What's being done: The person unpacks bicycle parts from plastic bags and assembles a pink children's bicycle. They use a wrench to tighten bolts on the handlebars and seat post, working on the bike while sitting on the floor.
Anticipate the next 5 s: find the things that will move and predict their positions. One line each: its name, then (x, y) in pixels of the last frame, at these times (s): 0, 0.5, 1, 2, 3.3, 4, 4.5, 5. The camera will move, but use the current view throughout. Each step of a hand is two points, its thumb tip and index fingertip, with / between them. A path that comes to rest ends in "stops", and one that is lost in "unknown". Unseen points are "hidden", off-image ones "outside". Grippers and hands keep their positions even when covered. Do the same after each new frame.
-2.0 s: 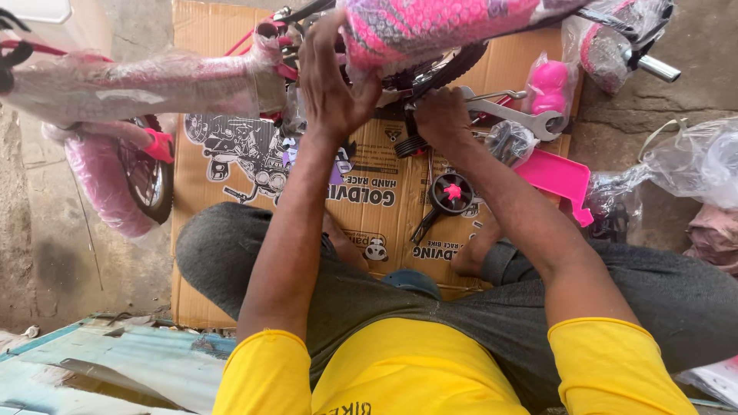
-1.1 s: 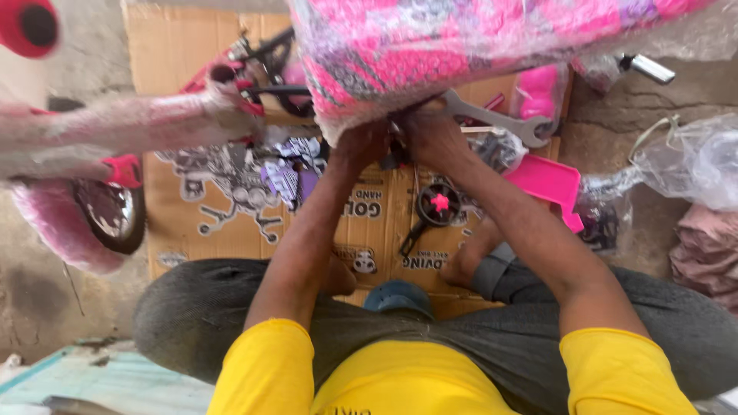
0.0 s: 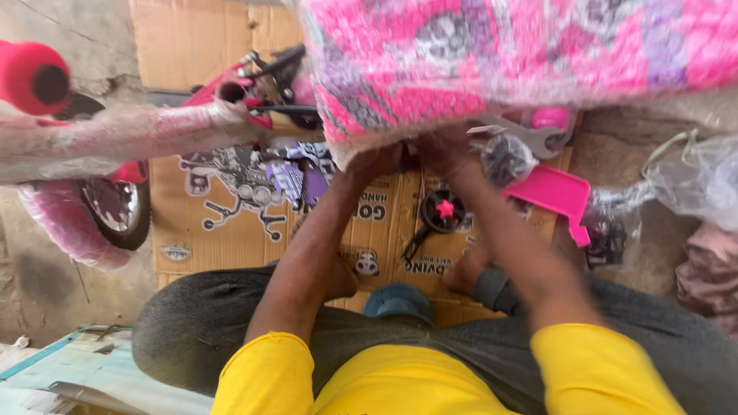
small silver socket wrench: (407, 133) (407, 131) (412, 141) hidden hidden hidden (414, 127) (444, 149)
right hand: (412, 145)/(419, 145) (416, 135)/(413, 119) (417, 147)/(413, 131) (414, 139)/(408, 125) (423, 123)/(425, 111) (414, 131)/(407, 115) (440, 141)/(443, 137) (445, 142)/(451, 111)

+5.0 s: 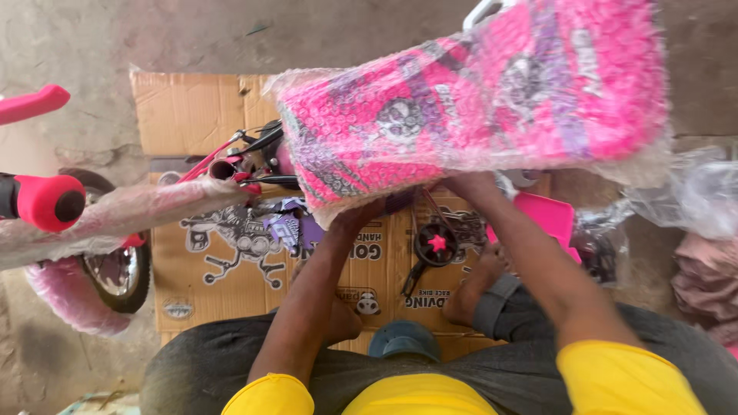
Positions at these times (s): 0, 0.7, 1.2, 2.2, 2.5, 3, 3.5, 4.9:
small silver socket wrench: (431, 187) (400, 169) (415, 172) (400, 161) (414, 168) (411, 166) (408, 163) (402, 174)
left hand: (387, 185)/(385, 171) (382, 172)/(379, 164) (381, 180)/(379, 168) (383, 169)/(379, 162) (381, 175)/(383, 162) (381, 182)/(378, 175) (378, 175)/(372, 167) (383, 176)/(381, 165)
right hand: (431, 180)/(434, 152) (414, 184)/(413, 171) (436, 177)/(438, 170) (421, 173)/(423, 169) (438, 170)/(440, 160) (403, 158)/(399, 141) (422, 188)/(422, 182) (427, 182)/(430, 178)

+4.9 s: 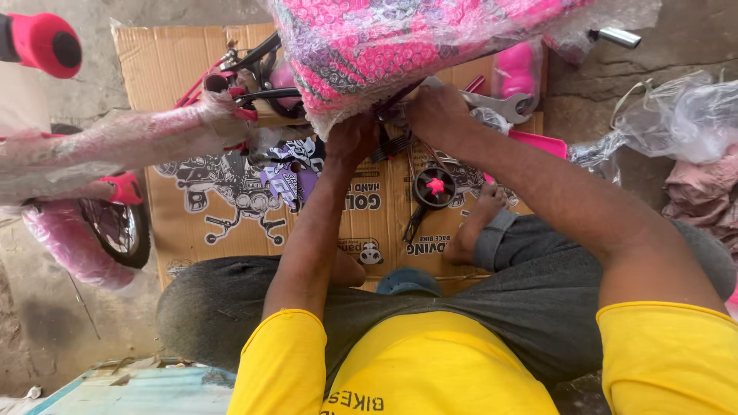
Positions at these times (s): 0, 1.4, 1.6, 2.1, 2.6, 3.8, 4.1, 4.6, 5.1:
small silver socket wrench: (395, 115) (400, 118) (421, 113) (406, 123) (392, 133) hidden hidden (414, 111) (406, 112)
left hand: (377, 119)/(374, 109) (378, 120)/(376, 105) (380, 121)/(379, 107) (378, 135)/(377, 122) (378, 126)/(376, 116) (370, 137)/(373, 119) (374, 127)/(377, 110) (379, 118)/(379, 106) (374, 135)/(375, 119)
right hand: (421, 121)/(424, 118) (429, 125)/(435, 119) (447, 112)/(453, 106) (431, 106)/(424, 90) (400, 139)/(387, 120) (412, 118)/(407, 101) (397, 139)/(383, 119) (433, 117)/(427, 107) (438, 105)/(430, 89)

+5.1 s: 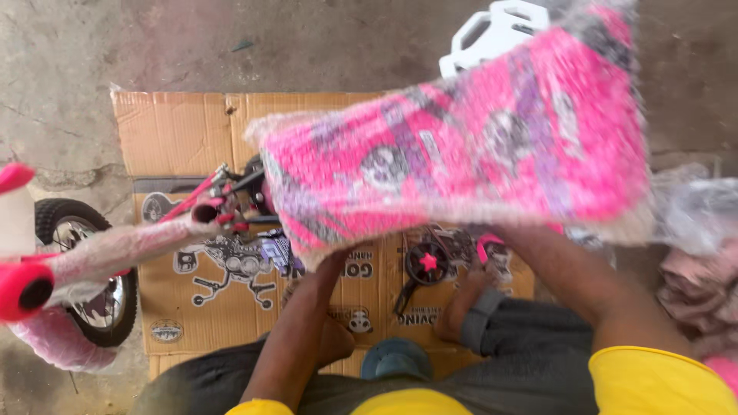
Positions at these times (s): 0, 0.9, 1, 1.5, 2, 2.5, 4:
small silver socket wrench: (403, 189) (390, 189) (398, 186) (397, 187) (396, 188) (395, 189) (386, 191)
left hand: (370, 207)/(372, 192) (372, 195)/(370, 174) (371, 194)/(370, 175) (376, 207)/(377, 190) (370, 210)/(373, 193) (372, 191)/(373, 176) (370, 191)/(365, 180)
right hand: (435, 184)/(428, 166) (412, 197)/(409, 184) (417, 200)/(414, 180) (434, 185)/(437, 171) (396, 198)/(385, 178) (412, 192)/(405, 182) (406, 191)/(408, 187)

